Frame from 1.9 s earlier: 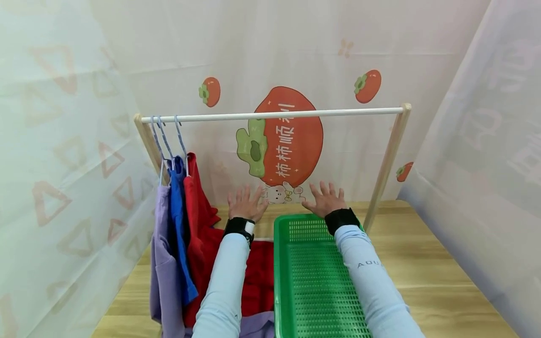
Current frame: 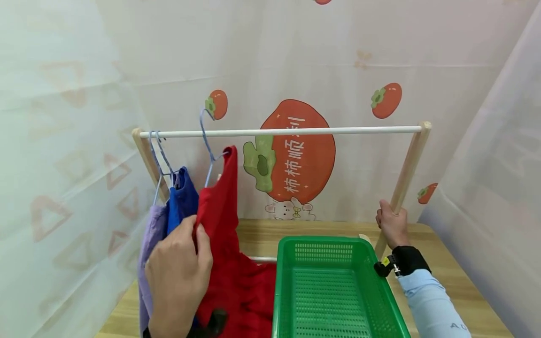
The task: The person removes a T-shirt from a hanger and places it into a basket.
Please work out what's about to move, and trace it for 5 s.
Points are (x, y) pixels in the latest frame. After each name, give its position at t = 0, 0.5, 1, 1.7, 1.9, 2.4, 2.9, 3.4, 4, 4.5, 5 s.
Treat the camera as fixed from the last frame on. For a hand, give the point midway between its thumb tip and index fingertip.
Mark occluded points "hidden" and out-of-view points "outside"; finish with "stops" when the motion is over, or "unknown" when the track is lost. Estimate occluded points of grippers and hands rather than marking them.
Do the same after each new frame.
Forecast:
red T-shirt: (224, 249) (251, 253) (243, 243) (240, 255) (243, 257) (251, 252) (262, 267) (259, 266) (256, 275) (258, 281) (259, 279)
light blue wire hanger: (211, 171) (265, 213) (275, 214) (285, 217) (290, 217) (314, 223) (328, 249) (350, 186) (314, 191) stops
left hand: (194, 223) (242, 252) (255, 252) (271, 271) (271, 283) (272, 293) (250, 240) (245, 247) (236, 246) (244, 263) (242, 255)
right hand: (380, 210) (379, 210) (363, 237) (280, 210) (283, 207) (299, 197) (319, 231) (340, 167) (338, 185) (239, 266) (245, 254)

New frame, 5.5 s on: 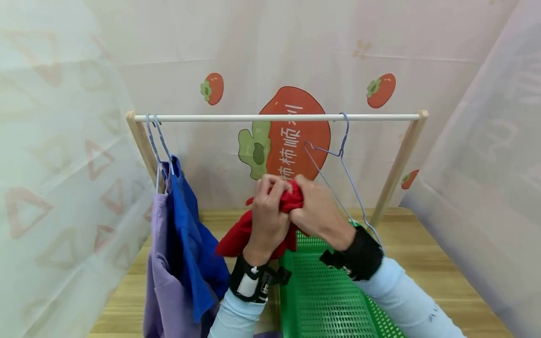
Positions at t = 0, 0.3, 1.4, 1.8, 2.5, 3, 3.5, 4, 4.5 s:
red T-shirt: (254, 223) (316, 235) (326, 271) stops
blue T-shirt: (194, 244) (194, 244) (199, 237) (201, 236) (217, 227) (221, 242) (223, 241) (223, 244) (233, 243)
light blue wire hanger: (171, 166) (171, 166) (169, 168) (173, 165) (239, 191) (252, 203) (263, 201) (255, 213) (268, 225)
left hand: (286, 195) (318, 219) (169, 210) (171, 207) (233, 245) (251, 247) (255, 250) (258, 248) (267, 283)
right hand: (292, 205) (323, 224) (373, 174) (380, 176) (372, 184) (338, 246) (255, 211) (248, 212) (256, 191)

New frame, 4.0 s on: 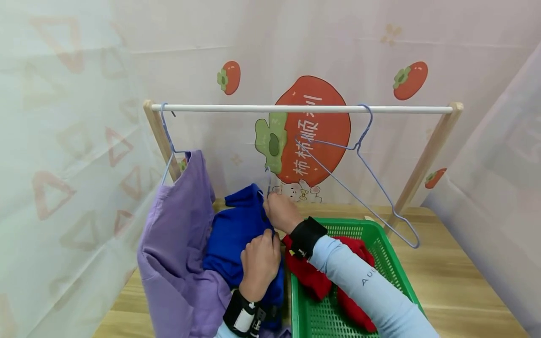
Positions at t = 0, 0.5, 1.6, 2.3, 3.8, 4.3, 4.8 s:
blue T-shirt: (237, 237) (247, 236) (263, 252) (260, 251) (255, 241) (323, 252) (352, 299)
light blue wire hanger: (270, 207) (282, 220) (359, 244) (327, 182) stops
left hand: (272, 242) (281, 278) (249, 239) (251, 239) (246, 226) (321, 232) (316, 258)
right hand: (263, 206) (271, 185) (339, 209) (318, 158) (257, 230) (334, 236) (395, 267)

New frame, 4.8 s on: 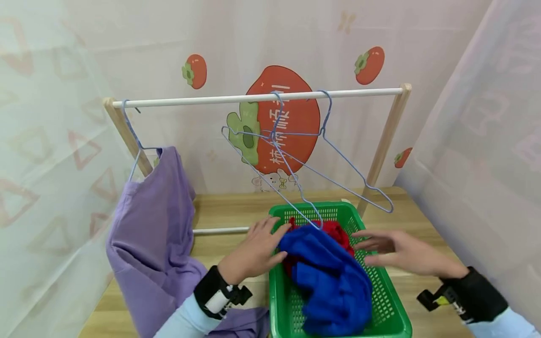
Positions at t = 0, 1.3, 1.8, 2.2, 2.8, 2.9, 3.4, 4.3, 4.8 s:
purple T-shirt: (154, 244) (165, 243) (194, 258) (216, 268) (197, 273) (196, 272) (197, 272) (205, 264) (228, 262)
light blue wire hanger: (139, 160) (145, 153) (197, 188) (223, 215) (234, 219) (239, 215) (237, 223) (252, 239) (294, 254)
left hand: (285, 242) (112, 196) (166, 229) (200, 242) (216, 248) (220, 248) (223, 275) (217, 256) (213, 230)
right hand: (357, 245) (366, 171) unknown

